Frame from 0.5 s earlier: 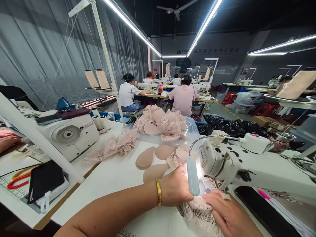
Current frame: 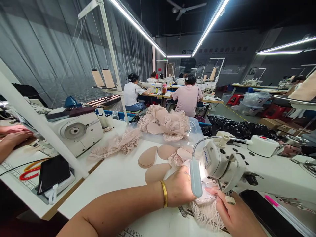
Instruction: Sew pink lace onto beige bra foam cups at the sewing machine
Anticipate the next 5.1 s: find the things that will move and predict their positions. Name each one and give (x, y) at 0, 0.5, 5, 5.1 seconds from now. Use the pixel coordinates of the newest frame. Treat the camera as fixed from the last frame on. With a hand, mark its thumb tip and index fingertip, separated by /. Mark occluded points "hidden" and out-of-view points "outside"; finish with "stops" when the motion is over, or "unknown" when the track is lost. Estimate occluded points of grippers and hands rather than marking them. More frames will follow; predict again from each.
pink lace bra piece with foam cups: (202, 204) (200, 201) (185, 169) (185, 169)
left hand: (196, 191)/(192, 194) (188, 197)/(187, 194) unknown
right hand: (218, 197)/(209, 190) (219, 201)/(209, 194) (210, 204)/(199, 198) (210, 203)/(199, 196)

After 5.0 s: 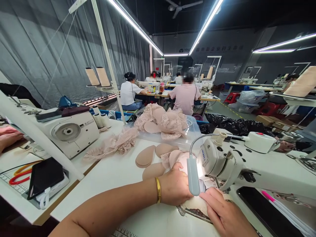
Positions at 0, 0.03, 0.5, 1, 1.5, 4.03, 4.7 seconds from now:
pink lace bra piece with foam cups: (183, 167) (183, 167) (179, 160) (180, 167) (181, 175) (154, 205) (135, 208)

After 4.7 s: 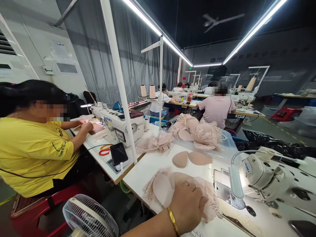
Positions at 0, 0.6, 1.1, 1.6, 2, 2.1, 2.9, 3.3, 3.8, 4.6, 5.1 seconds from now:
pink lace bra piece with foam cups: (178, 191) (195, 226) (210, 228) (211, 229) (210, 230) (210, 230) (210, 230) (210, 231) (209, 230) (214, 232) (204, 227)
black thread snips: hidden (221, 227) (237, 234) (221, 222) (220, 220) (219, 221) (238, 232) (235, 234) (237, 233) (256, 223) (267, 217)
left hand: (206, 202)/(199, 201) (206, 216)/(202, 209) (208, 218)/(211, 217) (210, 221)/(215, 220) (210, 220)/(216, 221) (210, 221)/(216, 223) (210, 209)/(208, 213) (210, 222)/(212, 223) (209, 221)/(210, 223) (206, 220)/(205, 225) (204, 201)/(197, 206)

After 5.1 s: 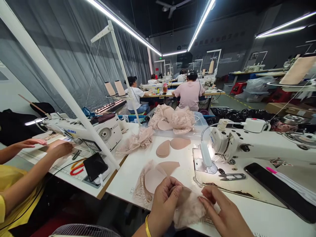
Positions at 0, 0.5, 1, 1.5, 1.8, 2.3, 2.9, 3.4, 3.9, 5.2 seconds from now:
pink lace bra piece with foam cups: (188, 207) (187, 207) (189, 210) (189, 213) (194, 217) (190, 212) (194, 207) (193, 213) (190, 220) (192, 216)
left hand: (183, 185)/(180, 190) (184, 185)/(181, 189) (185, 190)/(188, 198) (199, 203)/(192, 204) (203, 211)/(199, 209) (193, 196)/(190, 199) (192, 197)/(188, 176) (189, 205)/(192, 186) (190, 215)/(193, 196) (189, 206)/(180, 207)
right hand: (202, 198)/(202, 195) (195, 192)/(195, 199) (203, 188)/(201, 197) (213, 196)/(214, 210) (219, 194)/(218, 205) (208, 200)/(207, 196) (202, 194)/(199, 197) (204, 196)/(198, 203) (197, 194)/(197, 208) (198, 201)/(194, 197)

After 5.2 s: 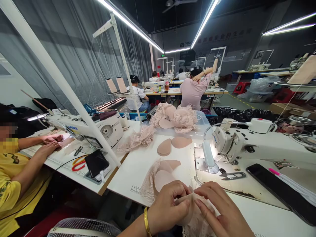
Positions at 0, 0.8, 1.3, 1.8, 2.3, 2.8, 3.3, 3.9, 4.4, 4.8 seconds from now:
pink lace bra piece with foam cups: (193, 215) (193, 207) (192, 208) (191, 212) (190, 209) (189, 208) (190, 208) (190, 210) (190, 207) (193, 212)
left hand: (190, 205)/(181, 205) (184, 207)/(176, 206) (178, 202)/(171, 201) (191, 211)/(185, 205) (188, 198)/(186, 199) (186, 197)/(190, 195) (185, 199)/(189, 197) (185, 200)/(192, 197) (181, 197)/(177, 198) (185, 204)/(194, 205)
right hand: (199, 200)/(195, 196) (211, 192)/(212, 199) (206, 200)/(204, 197) (199, 197)/(208, 205) (206, 194)/(208, 195) (200, 194)/(197, 192) (203, 188)/(205, 200) (204, 196)/(202, 202) (207, 194)/(205, 189) (200, 200)/(200, 199)

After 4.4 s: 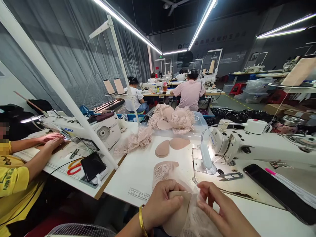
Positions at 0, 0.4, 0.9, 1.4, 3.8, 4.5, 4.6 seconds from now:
pink lace bra piece with foam cups: (189, 211) (192, 216) (192, 212) (191, 208) (203, 197) (196, 177) (200, 182)
left hand: (179, 201)/(176, 201) (184, 208)/(192, 208) (176, 205)/(182, 206) (211, 229)/(205, 195) (201, 235)/(186, 235) (197, 209)/(192, 196) (199, 204)/(194, 192)
right hand: (206, 197)/(204, 192) (199, 203)/(199, 202) (222, 186)/(230, 194) (215, 211)/(205, 207) (209, 183)/(200, 178) (211, 176)/(200, 170) (224, 180)/(215, 172)

